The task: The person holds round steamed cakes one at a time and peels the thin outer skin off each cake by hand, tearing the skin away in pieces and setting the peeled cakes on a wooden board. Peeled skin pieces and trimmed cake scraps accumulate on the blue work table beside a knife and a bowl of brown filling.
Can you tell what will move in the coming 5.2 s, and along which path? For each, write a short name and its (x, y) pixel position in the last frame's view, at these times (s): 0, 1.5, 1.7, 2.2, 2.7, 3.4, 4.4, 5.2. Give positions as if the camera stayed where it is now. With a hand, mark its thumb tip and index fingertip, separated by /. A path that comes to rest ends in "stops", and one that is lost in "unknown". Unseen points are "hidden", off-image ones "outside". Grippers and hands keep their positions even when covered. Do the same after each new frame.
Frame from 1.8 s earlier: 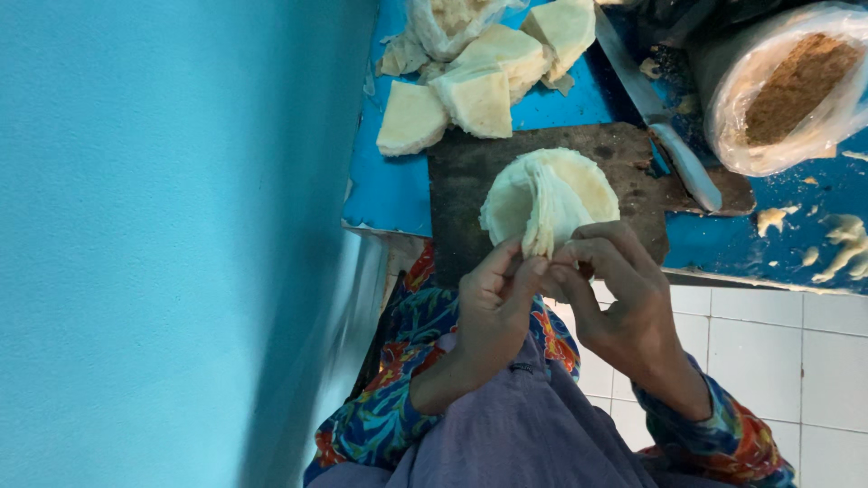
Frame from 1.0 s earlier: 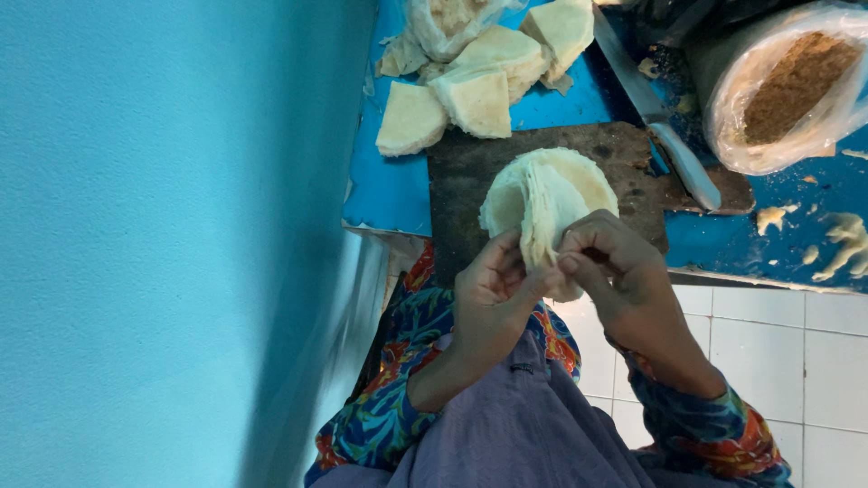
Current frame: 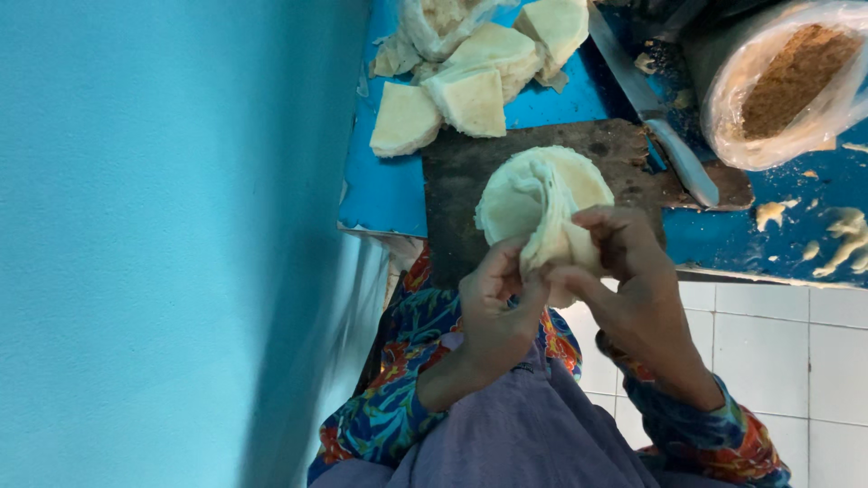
stack of round pale wrappers: (549, 224) (531, 241) (527, 248) (362, 216) (392, 217) (551, 216) (521, 255) (388, 241)
thin round wrapper sheet: (580, 244) (591, 229) (600, 236) (675, 200) (549, 211) hidden (535, 198) (535, 198)
thin round wrapper sheet: hidden hidden hidden hidden hidden hidden (573, 245) (718, 182)
left hand: (546, 272)/(545, 244) (515, 258)/(511, 242) (495, 258)/(492, 248) (331, 258)/(306, 226) (351, 250)/(334, 221) (513, 266)/(503, 210) (507, 261)/(504, 220) (341, 250)/(331, 227)
right hand: (568, 274)/(586, 229) (597, 213)/(596, 198) (604, 197)/(603, 185) (705, 168)/(686, 149) (583, 192)/(585, 174) (595, 188)/(597, 149) (604, 214)/(599, 201) (746, 140)/(730, 142)

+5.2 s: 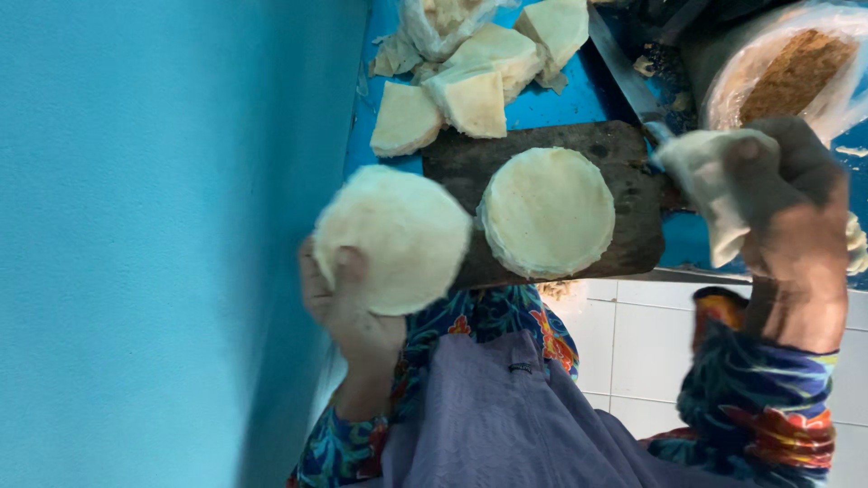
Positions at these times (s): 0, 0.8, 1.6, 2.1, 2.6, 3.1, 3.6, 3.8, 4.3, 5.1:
stack of round pale wrappers: (392, 240) (415, 234) (526, 242) (564, 228) (546, 226) (526, 245) (541, 254) (494, 228) (363, 226) (441, 226)
thin round wrapper sheet: (715, 183) (548, 208) (566, 196) (566, 196) (566, 196) (566, 196) (566, 196) (566, 196) hidden hidden
thin round wrapper sheet: hidden hidden hidden hidden hidden (549, 263) (607, 249) (658, 210) (560, 216) (553, 210)
left hand: (345, 249)/(335, 226) (368, 239)/(360, 216) (477, 240)/(481, 204) (502, 255)/(512, 225) (529, 263)/(539, 241) (518, 252)/(532, 232) (512, 258)/(530, 238) (444, 254)/(452, 224) (316, 265)/(318, 221) (398, 247)/(405, 216)
right hand: (742, 143)/(727, 144) (590, 181)/(595, 171) (572, 209)/(571, 165) (601, 190)/(598, 163) (556, 277)/(577, 263) (565, 262)/(565, 229) (593, 225)/(595, 206) (702, 199)/(696, 167) (600, 165)/(588, 171) (587, 201)/(607, 161)

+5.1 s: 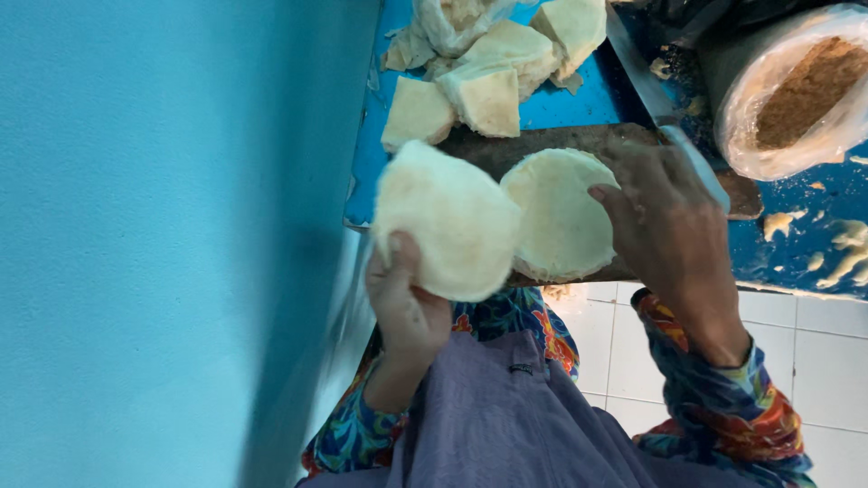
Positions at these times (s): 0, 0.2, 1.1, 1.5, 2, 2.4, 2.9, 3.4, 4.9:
stack of round pale wrappers: (445, 221) (538, 228) (543, 219) (535, 246) (507, 242) (302, 197) (421, 208) (426, 217) (426, 217)
thin round wrapper sheet: hidden hidden hidden (561, 250) (640, 203) (787, 219) (671, 218) (555, 251) (574, 246)
thin round wrapper sheet: hidden hidden hidden hidden (633, 200) (779, 217) (664, 215) (540, 245) (529, 231)
left hand: (401, 241)/(408, 210) (499, 243)/(513, 221) (524, 254)/(529, 219) (526, 263)/(508, 214) (456, 252)/(442, 217) (275, 228)/(253, 205) (476, 262)/(459, 202) (547, 257)/(538, 209) (542, 225)/(542, 208)
right hand: (592, 200)/(613, 160) (587, 203)/(579, 158) (561, 274)/(575, 249) (569, 248)/(559, 248) (725, 173)/(704, 176) (852, 209)/(822, 186) (717, 205)/(722, 205) (569, 227)/(564, 212) (586, 233)/(595, 217)

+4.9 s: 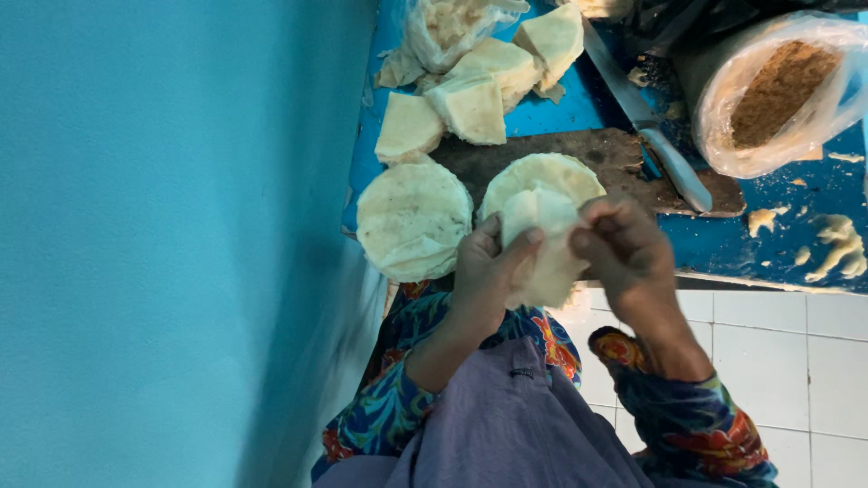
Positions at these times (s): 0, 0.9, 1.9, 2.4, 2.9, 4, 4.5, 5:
thin round wrapper sheet: (559, 247) (591, 208) (553, 211) (553, 211) (553, 211) hidden hidden hidden
thin round wrapper sheet: (522, 237) (360, 254) (514, 241) (570, 201) (582, 148) (537, 217) stops
left hand: (534, 230)/(535, 215) (324, 247)/(343, 242) (530, 232)/(539, 223) (525, 180)/(525, 185) (528, 173)/(524, 159) (506, 290)/(510, 266) (383, 242)/(335, 223) (384, 248)/(374, 221)
right hand: (578, 237)/(585, 221) (647, 171)/(634, 172) (574, 243)/(570, 170) (606, 171)/(597, 161) (623, 172)/(627, 160) (572, 238)/(570, 189) (575, 226)/(574, 187) (443, 294)/(438, 224)

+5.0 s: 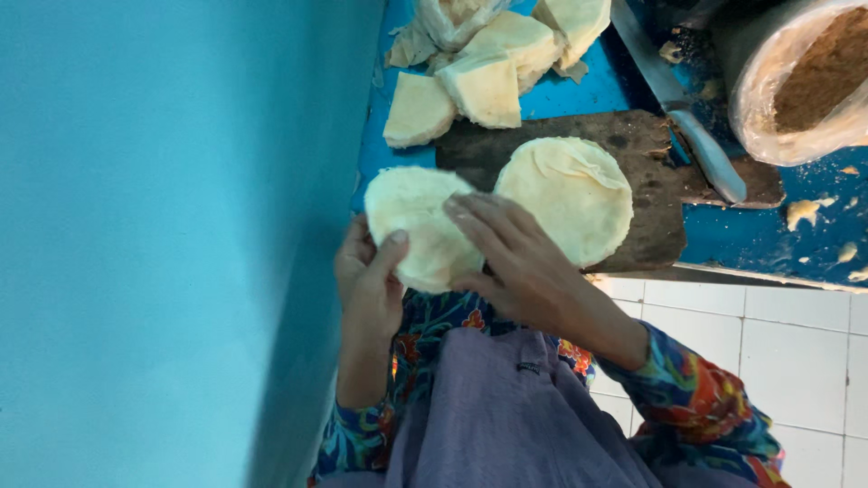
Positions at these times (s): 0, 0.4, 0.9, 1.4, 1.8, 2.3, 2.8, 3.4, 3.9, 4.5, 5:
stack of round pale wrappers: (423, 228) (534, 190) (492, 206) (366, 199) (355, 203) (376, 202) (393, 203) (588, 219) (573, 222) (548, 234) (547, 229)
thin round wrapper sheet: hidden (539, 219) (546, 203) (691, 161) (568, 177) (577, 185) (576, 196) (574, 181) stops
left hand: (400, 236)/(391, 207) (504, 246)/(476, 167) (484, 219)/(486, 184) (325, 216)/(329, 193) (302, 221)/(306, 199) (328, 218)/(332, 201) (347, 217)/(353, 195) (517, 234)/(523, 194) (542, 253)/(535, 209) (563, 263)/(544, 217) (559, 263)/(564, 244)
right hand: (459, 285)/(455, 212) (496, 243)/(500, 221) (532, 219)/(538, 178) (743, 122)/(734, 112) (566, 221)/(548, 202) (562, 244)/(554, 221) (563, 257)/(552, 242) (631, 182)/(618, 147) (615, 193)/(640, 145) (579, 263)/(577, 256) (583, 266)/(592, 249)

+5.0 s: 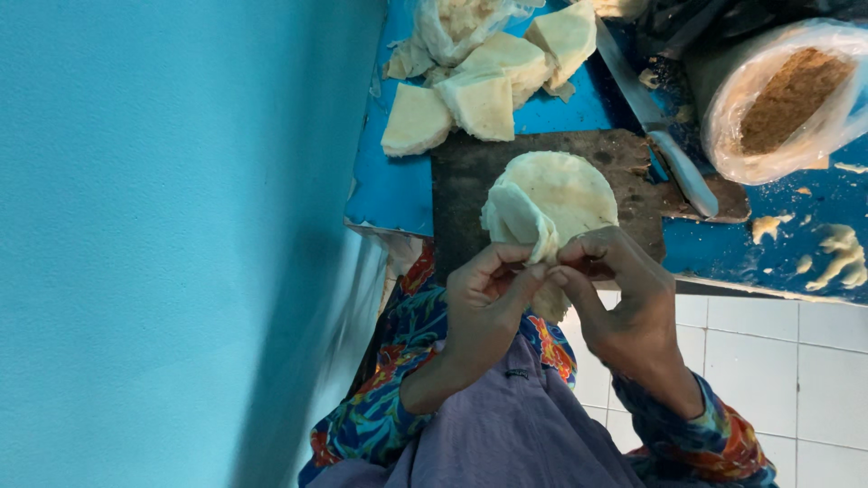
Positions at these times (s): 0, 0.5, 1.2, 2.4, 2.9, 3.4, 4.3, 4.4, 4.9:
stack of round pale wrappers: (532, 237) (531, 239) (525, 253) (517, 260) (515, 271) (361, 238) (427, 238) (483, 242) (565, 217)
thin round wrapper sheet: hidden hidden (550, 257) (562, 268) (586, 251) (698, 114) (556, 210) (556, 210) hidden
left hand: (538, 272)/(542, 254) (552, 276)/(541, 252) (526, 274)/(515, 247) (521, 282)/(528, 250) (491, 268)/(506, 247) (335, 269)/(335, 235) (401, 240)/(411, 217) (451, 239)/(464, 215) (531, 275)/(516, 217)
right hand: (559, 275)/(568, 259) (575, 261)/(569, 262) (559, 256)/(568, 250) (555, 267)/(558, 257) (585, 225)/(585, 219) (664, 132)/(664, 128) (547, 265)/(556, 217) (560, 247)/(580, 165) (605, 189)/(604, 165)

